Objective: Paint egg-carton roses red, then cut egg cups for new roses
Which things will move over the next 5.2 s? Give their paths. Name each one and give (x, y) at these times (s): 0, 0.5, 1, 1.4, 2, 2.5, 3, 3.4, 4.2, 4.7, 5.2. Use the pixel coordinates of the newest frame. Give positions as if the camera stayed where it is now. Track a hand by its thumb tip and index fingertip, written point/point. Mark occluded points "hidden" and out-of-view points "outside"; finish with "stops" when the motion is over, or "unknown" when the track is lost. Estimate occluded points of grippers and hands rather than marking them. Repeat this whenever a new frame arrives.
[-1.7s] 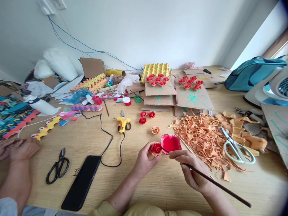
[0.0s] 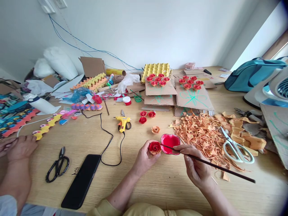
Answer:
long dark paintbrush: (207, 163) (203, 163) (201, 167) (202, 155) (199, 147) (191, 144) (191, 144) (206, 166) (200, 177) (200, 163) (205, 164)
right hand: (184, 157)/(181, 154) (181, 161)/(177, 159) (179, 163)/(174, 161) (184, 153)/(179, 150) (183, 148)/(180, 145) (179, 149)/(177, 148) (179, 149)/(177, 149) (182, 159)/(178, 157) (178, 163)/(173, 162) (180, 159)/(175, 156) (182, 158)/(178, 155)

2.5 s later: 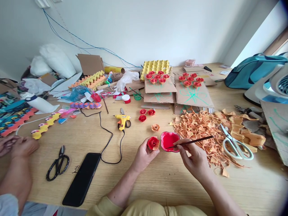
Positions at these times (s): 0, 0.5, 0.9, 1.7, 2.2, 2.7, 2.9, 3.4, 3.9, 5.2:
long dark paintbrush: (191, 142) (191, 141) (206, 163) (200, 174) (200, 160) (205, 161) (205, 158) (189, 143) (198, 171) (196, 170)
left hand: (161, 150)/(156, 138) (161, 150)/(157, 139) (163, 153)/(159, 141) (161, 153)/(159, 141) (163, 154)/(160, 142) (163, 155)/(161, 143) (164, 154)/(161, 142) (162, 153)/(158, 143) stops
right hand: (179, 146)/(177, 145) (179, 147)/(177, 146) (182, 156)/(178, 155) (178, 161)/(173, 159) (180, 156)/(175, 154) (182, 155)/(178, 153) (183, 152)/(179, 151) (178, 149)/(175, 148) (177, 161)/(171, 160) (177, 161)/(171, 160)

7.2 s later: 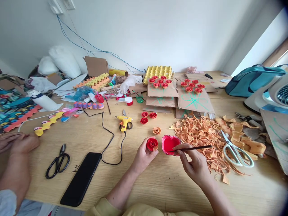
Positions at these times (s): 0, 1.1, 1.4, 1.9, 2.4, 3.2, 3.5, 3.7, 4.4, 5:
long dark paintbrush: (191, 149) (201, 175) (193, 174) (195, 176) (204, 162) (190, 148) (209, 154) (210, 171) (202, 174) (199, 172)
left hand: (159, 151)/(155, 138) (162, 154)/(157, 143) (162, 154)/(158, 143) (161, 155)/(158, 143) (161, 154)/(155, 142) (160, 153)/(156, 143) (162, 155)/(157, 142) stops
right hand: (180, 152)/(176, 151) (179, 164)/(172, 162) (174, 164)/(167, 161) (175, 166)/(169, 162) (182, 157)/(177, 155) (179, 152)/(176, 152) (186, 154)/(182, 152) (183, 162)/(178, 160) (179, 164)/(173, 163) (178, 163)/(171, 162)

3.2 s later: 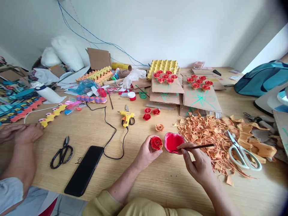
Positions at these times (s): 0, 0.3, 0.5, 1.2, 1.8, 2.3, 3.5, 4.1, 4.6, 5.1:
long dark paintbrush: (195, 148) (216, 156) (217, 174) (209, 176) (205, 174) (207, 173) (221, 162) (205, 166) (188, 149) (196, 151)
right hand: (183, 151)/(180, 150) (191, 154)/(186, 151) (188, 162)/(182, 160) (183, 164)/(177, 163) (183, 163)/(175, 162) (184, 163)/(177, 162) (191, 156)/(187, 153) (190, 161)/(184, 157) (195, 153)/(189, 146) (190, 155)/(189, 148)

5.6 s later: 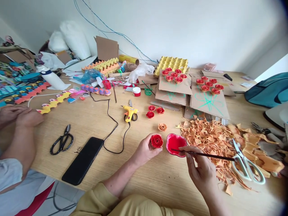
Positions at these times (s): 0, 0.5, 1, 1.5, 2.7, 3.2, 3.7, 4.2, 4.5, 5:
red egg-carton rose: (157, 141) (157, 142) (159, 145) (160, 146) (157, 143) (158, 143) (156, 141) (156, 142) (157, 142) (158, 144)
long dark paintbrush: (205, 155) (212, 158) (222, 179) (211, 173) (216, 177) (217, 177) (223, 174) (204, 156) (219, 163) (219, 176)
left hand: (163, 150)/(161, 138) (164, 150)/(162, 140) (168, 155)/(164, 143) (167, 155)/(165, 144) (167, 151)/(163, 141) (167, 151)/(163, 141) (166, 150)/(160, 138) (165, 149)/(160, 140) (167, 151)/(162, 141) (168, 152)/(163, 142)
right hand: (187, 155)/(183, 151) (190, 156)/(186, 151) (190, 162)/(186, 159) (187, 162)/(183, 160) (189, 162)/(186, 162) (190, 163)/(188, 162) (192, 161)/(188, 159) (185, 154)/(183, 150) (190, 156)/(188, 153) (187, 160)/(186, 158)

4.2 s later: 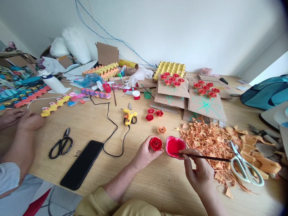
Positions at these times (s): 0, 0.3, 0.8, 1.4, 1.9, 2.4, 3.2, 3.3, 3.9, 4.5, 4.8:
red egg-carton rose: (156, 144) (156, 145) (157, 147) (156, 145) (156, 145) (157, 146) (157, 146) (157, 147) (155, 144) (144, 134) (141, 116)
long dark paintbrush: (202, 157) (217, 164) (217, 177) (212, 178) (223, 173) (203, 159) (198, 180) (196, 179) (211, 177) (236, 186) (241, 189)
left hand: (165, 152)/(159, 142) (167, 153)/(161, 143) (167, 154)/(162, 144) (166, 152)/(160, 144) (164, 152)/(161, 142) (161, 153)/(161, 143) (163, 153)/(161, 144) (162, 153)/(161, 144) (162, 151)/(159, 141) (150, 138)/(146, 130) (146, 120)/(142, 113)
right hand: (184, 156)/(182, 152) (189, 158)/(187, 155) (186, 162)/(185, 160) (185, 167)/(184, 164) (190, 161)/(189, 159) (185, 157)/(182, 155) (182, 171)/(177, 168) (182, 171)/(177, 167) (189, 167)/(185, 163) (198, 167)/(197, 165) (201, 168)/(201, 166)

